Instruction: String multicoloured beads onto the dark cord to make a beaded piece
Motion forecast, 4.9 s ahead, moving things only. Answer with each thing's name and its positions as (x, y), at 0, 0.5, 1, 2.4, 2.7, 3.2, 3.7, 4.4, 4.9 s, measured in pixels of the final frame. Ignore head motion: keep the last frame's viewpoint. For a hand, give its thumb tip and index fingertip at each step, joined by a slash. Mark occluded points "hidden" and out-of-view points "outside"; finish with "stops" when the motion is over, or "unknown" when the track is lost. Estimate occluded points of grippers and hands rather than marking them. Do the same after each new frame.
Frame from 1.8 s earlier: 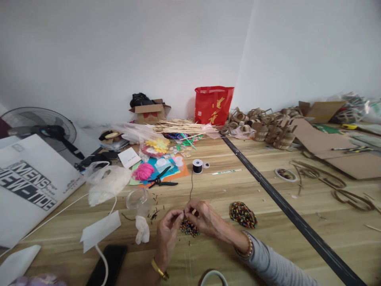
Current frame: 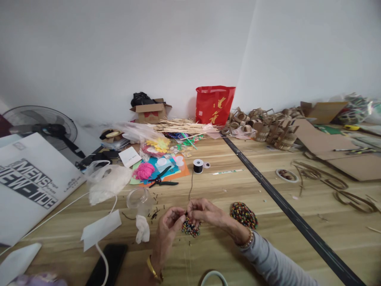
left hand: (186, 216)/(185, 215) (184, 217)/(187, 218) (186, 218)/(189, 222) (178, 213)/(179, 217) (181, 214)/(182, 219) stops

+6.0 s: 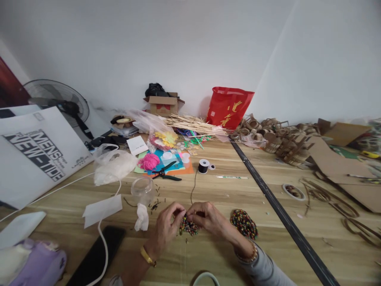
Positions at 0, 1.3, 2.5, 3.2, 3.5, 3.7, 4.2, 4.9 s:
right hand: (189, 218)/(188, 224) (191, 217)/(189, 221) (187, 216)/(190, 221) (188, 213)/(190, 220) (188, 214)/(190, 224) (188, 214)/(191, 225) (188, 218)/(194, 228) (192, 204)/(193, 213)

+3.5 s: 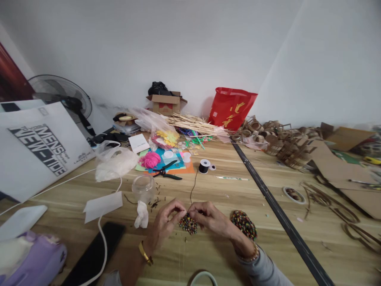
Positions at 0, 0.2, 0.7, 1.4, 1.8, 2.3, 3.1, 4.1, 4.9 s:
right hand: (188, 213)/(190, 223) (188, 213)/(191, 223) (188, 217)/(194, 227) (193, 203)/(194, 212) (193, 205)/(195, 217) (188, 212)/(192, 214) (187, 211)/(190, 216) (189, 208)/(191, 214) (187, 210)/(188, 217)

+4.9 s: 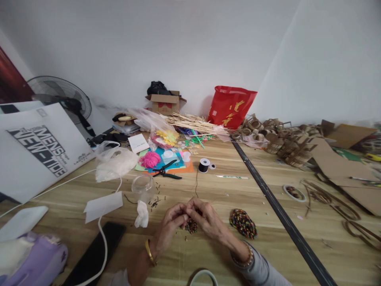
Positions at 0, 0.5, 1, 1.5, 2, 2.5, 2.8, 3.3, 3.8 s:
multicoloured bead strand on dark cord: (190, 226) (189, 225) (186, 227) (185, 224) (184, 224) (182, 221) (182, 219) (184, 214) (182, 213)
white-handled scissors: (203, 278) (203, 278) (203, 278) (203, 278) outside (198, 284) (203, 247) (194, 227) (193, 219)
left hand: (189, 216)/(188, 217) (194, 218)/(193, 215) (190, 218)/(191, 223) (187, 221)/(185, 225) (184, 218)/(184, 222) (180, 212)/(180, 213) (177, 210)/(177, 212) (177, 206)/(178, 209) (178, 208)/(178, 212)
right hand: (186, 209)/(188, 216) (190, 206)/(192, 212) (189, 210)/(192, 214) (198, 209)/(198, 199) outside outside/(197, 277) (210, 266)/(198, 243) (202, 236)/(189, 232) (187, 233)/(181, 219)

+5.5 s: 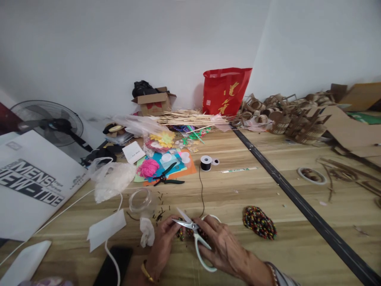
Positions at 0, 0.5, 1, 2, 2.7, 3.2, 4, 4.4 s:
multicoloured bead strand on dark cord: (183, 231) (184, 233) (185, 228) (183, 234) (182, 235) (185, 231) (196, 229) (197, 232)
white-handled scissors: (196, 230) (196, 230) (198, 225) (195, 232) (196, 232) (198, 226) (190, 258) (199, 262)
left hand: (182, 223)/(183, 224) (185, 223)/(187, 226) (178, 220)/(179, 223) (181, 226)/(180, 227) (183, 226)/(183, 227) (181, 226)/(181, 229) (187, 231)/(189, 227) (200, 237)/(204, 237)
right hand: (200, 244)/(192, 223) (200, 242)/(190, 222) (202, 238)/(193, 217) (202, 245)/(193, 226) (199, 243)/(193, 226) (202, 237)/(195, 222) (196, 261)/(191, 252) (198, 246)/(201, 236)

